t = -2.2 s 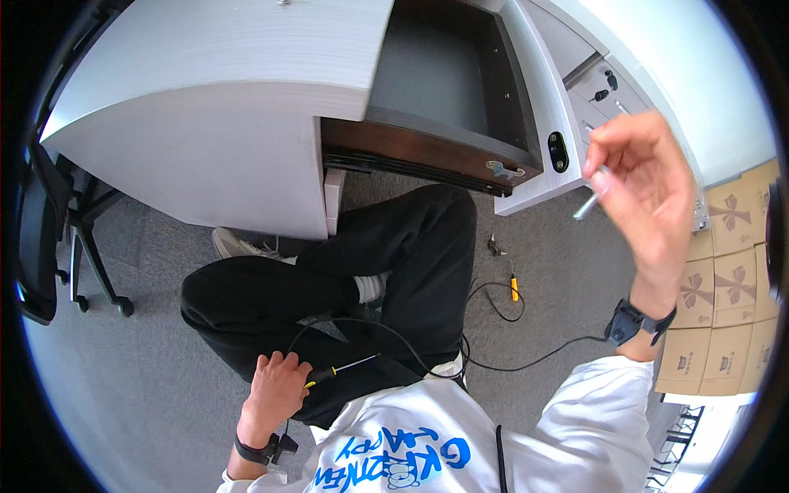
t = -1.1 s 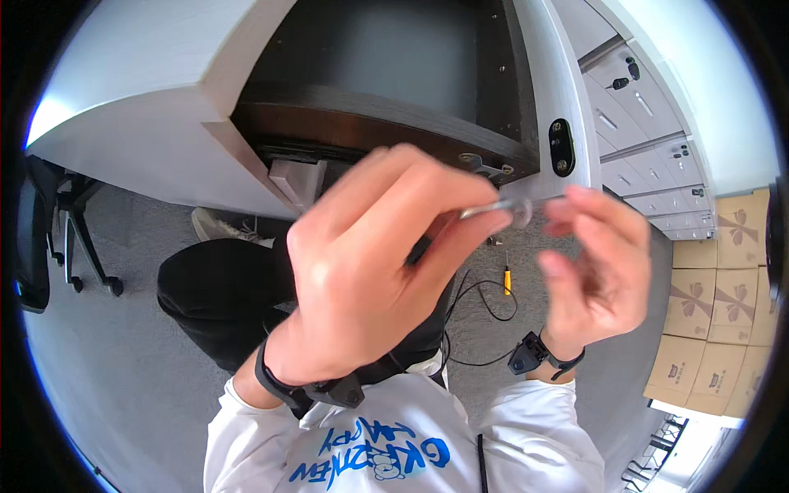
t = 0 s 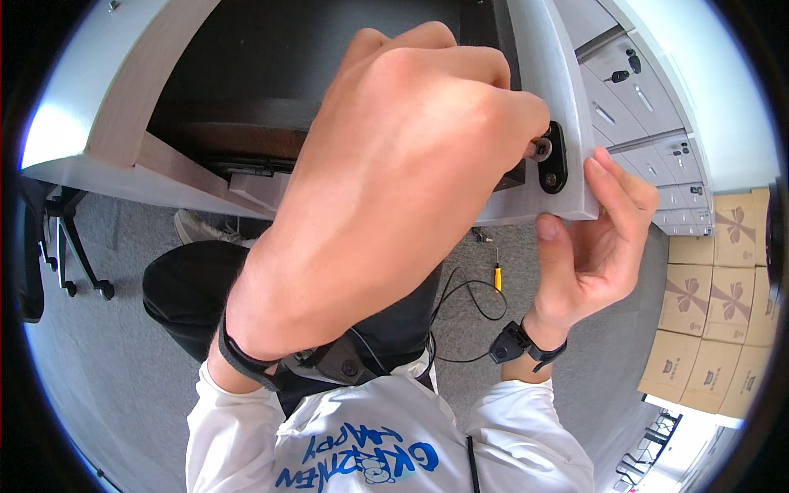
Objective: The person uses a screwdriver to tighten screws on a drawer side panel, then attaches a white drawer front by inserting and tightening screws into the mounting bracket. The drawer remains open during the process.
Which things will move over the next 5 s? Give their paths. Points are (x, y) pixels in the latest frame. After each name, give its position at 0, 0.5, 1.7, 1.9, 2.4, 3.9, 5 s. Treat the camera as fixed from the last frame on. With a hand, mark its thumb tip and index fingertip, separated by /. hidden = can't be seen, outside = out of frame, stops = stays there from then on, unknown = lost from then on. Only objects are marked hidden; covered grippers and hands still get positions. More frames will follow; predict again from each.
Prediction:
silver lock cam with pin: (540, 149) (545, 155) (541, 152) (539, 149) hidden (510, 122) (502, 141)
left hand: (519, 151)/(524, 132) (512, 164)/(526, 148) (494, 158)/(510, 144) (498, 170)/(509, 144) (486, 186)/(492, 148) (442, 131)/(454, 120) (453, 139)/(479, 127)
right hand: (527, 213)/(587, 166) (539, 217)/(579, 162) (515, 217)/(570, 173) (514, 218)/(566, 171) (522, 221)/(573, 174) (494, 214)/(550, 157) (489, 213)/(550, 159)

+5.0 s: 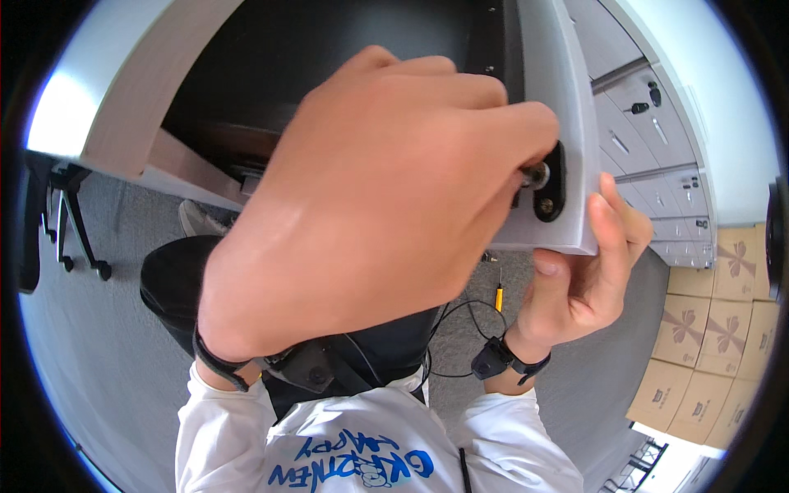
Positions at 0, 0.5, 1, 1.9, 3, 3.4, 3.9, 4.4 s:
silver lock cam with pin: (535, 176) (553, 176) (562, 182) (562, 180) (554, 189) (564, 196) (571, 199) hidden
left hand: (485, 169)/(514, 160) (519, 185)/(532, 171) (500, 176)/(513, 168) (509, 180)/(530, 162) (178, 368)/(163, 354) unknown
right hand: (510, 245)/(579, 199) (533, 247)/(599, 196) (553, 257)/(600, 180) (574, 202)/(580, 173) (570, 216)/(584, 187) (579, 215)/(593, 191) (585, 219)/(602, 201) (582, 216)/(604, 199)

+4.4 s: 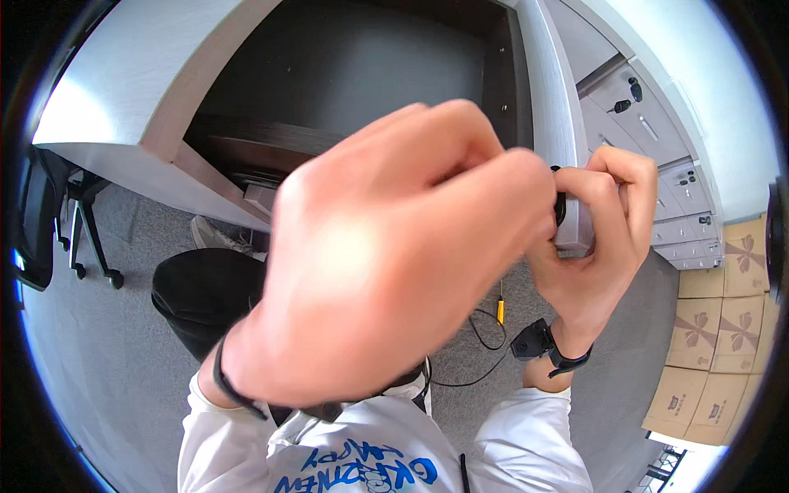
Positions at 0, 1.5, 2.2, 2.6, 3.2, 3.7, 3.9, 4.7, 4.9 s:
silver lock cam with pin: hidden (553, 195) (553, 198) (548, 200) (548, 200) (560, 201) (553, 200) (554, 207) (552, 210)
left hand: (500, 213)/(512, 184) (514, 185)/(527, 177) (515, 193)/(528, 188) (510, 195)/(523, 188) (511, 192)/(527, 186) (516, 195)/(533, 186) (519, 198)/(535, 186) (518, 205)/(534, 188) (511, 204)/(532, 191)
right hand: (546, 204)/(557, 182) (553, 202)/(570, 186) (538, 230)/(566, 186) (536, 234)/(565, 188) (556, 272)/(568, 196) (554, 262)/(570, 176) (547, 264)/(564, 190) (558, 250)/(573, 188) (557, 250)/(571, 187)

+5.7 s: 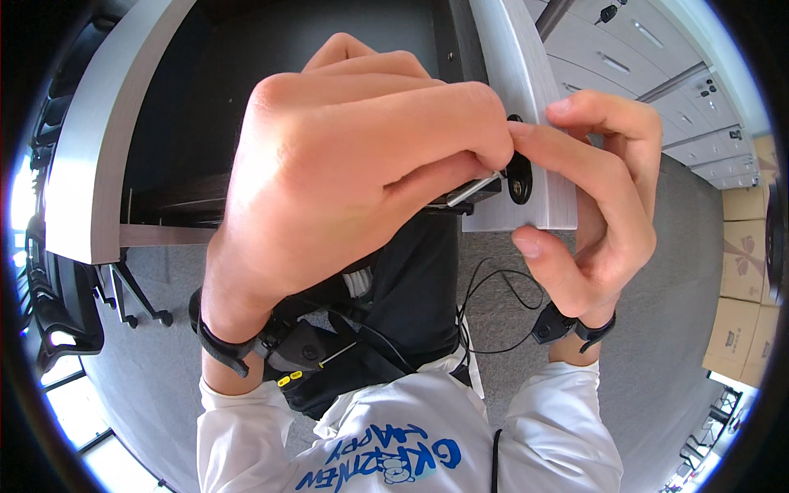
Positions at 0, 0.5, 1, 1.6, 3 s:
silver lock cam with pin: (483, 185) (479, 180) (472, 168) (475, 169) (506, 155)
left hand: (453, 168)/(456, 151) (461, 163)/(477, 135) (482, 168)/(513, 143) (457, 147)/(467, 133) (444, 153)/(461, 138)
right hand: (504, 251)/(519, 137) (506, 246)/(541, 115) (500, 247)/(533, 119) (495, 242)/(533, 119) (519, 228)/(537, 117)

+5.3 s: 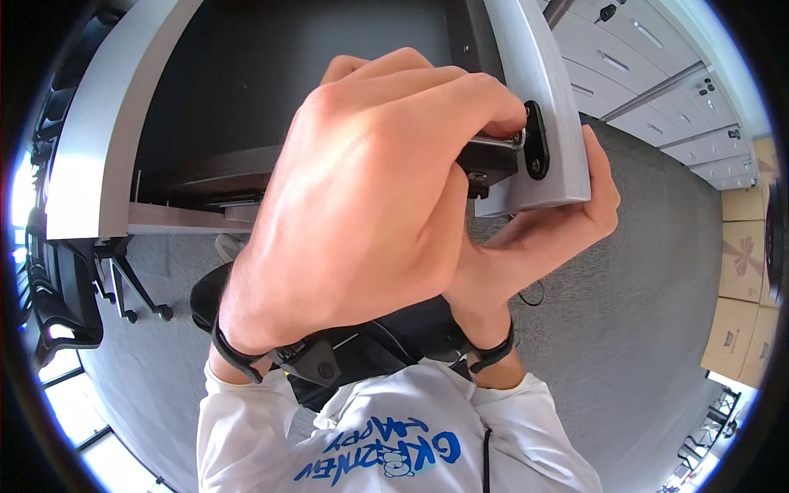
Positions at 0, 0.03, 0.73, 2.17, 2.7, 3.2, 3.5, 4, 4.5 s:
silver lock cam with pin: (505, 143) (504, 143) (508, 144) (520, 134) (522, 136) (523, 139) (515, 137) (520, 139) (521, 133)
left hand: (409, 152)/(493, 127) (410, 152)/(492, 127) (431, 135)/(488, 128) (412, 162)/(486, 131) (408, 184)/(494, 144) (419, 172)/(488, 136) (420, 161)/(481, 126) (437, 147)/(486, 120) (481, 123)/(500, 107)
right hand: (433, 170)/(588, 134) (430, 166)/(587, 133) (436, 140)/(581, 103) (436, 131)/(585, 104) (446, 130)/(586, 108) (441, 138)/(582, 103) (437, 136)/(581, 101) (444, 135)/(583, 105) (446, 135)/(583, 105)

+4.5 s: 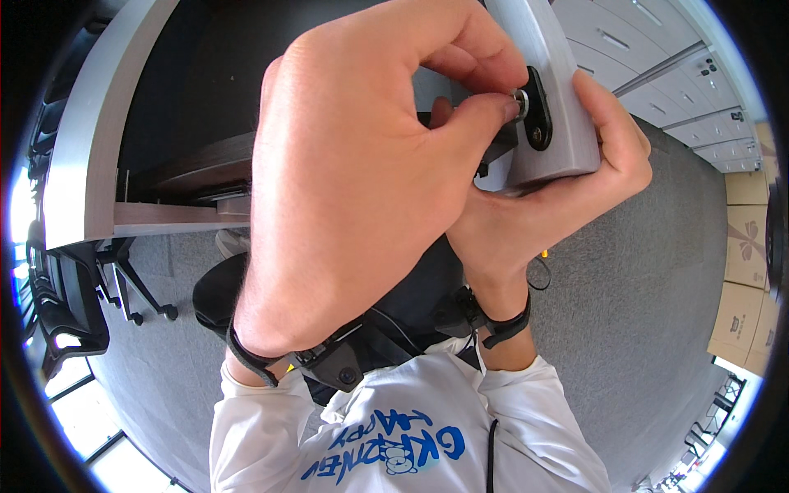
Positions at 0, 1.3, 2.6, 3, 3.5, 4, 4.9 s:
left hand: (478, 95)/(497, 77) (476, 102)/(482, 90) (473, 112)/(474, 93) (477, 116)/(478, 97) (477, 122)/(482, 100) (471, 124)/(476, 101) (458, 126)/(468, 100)

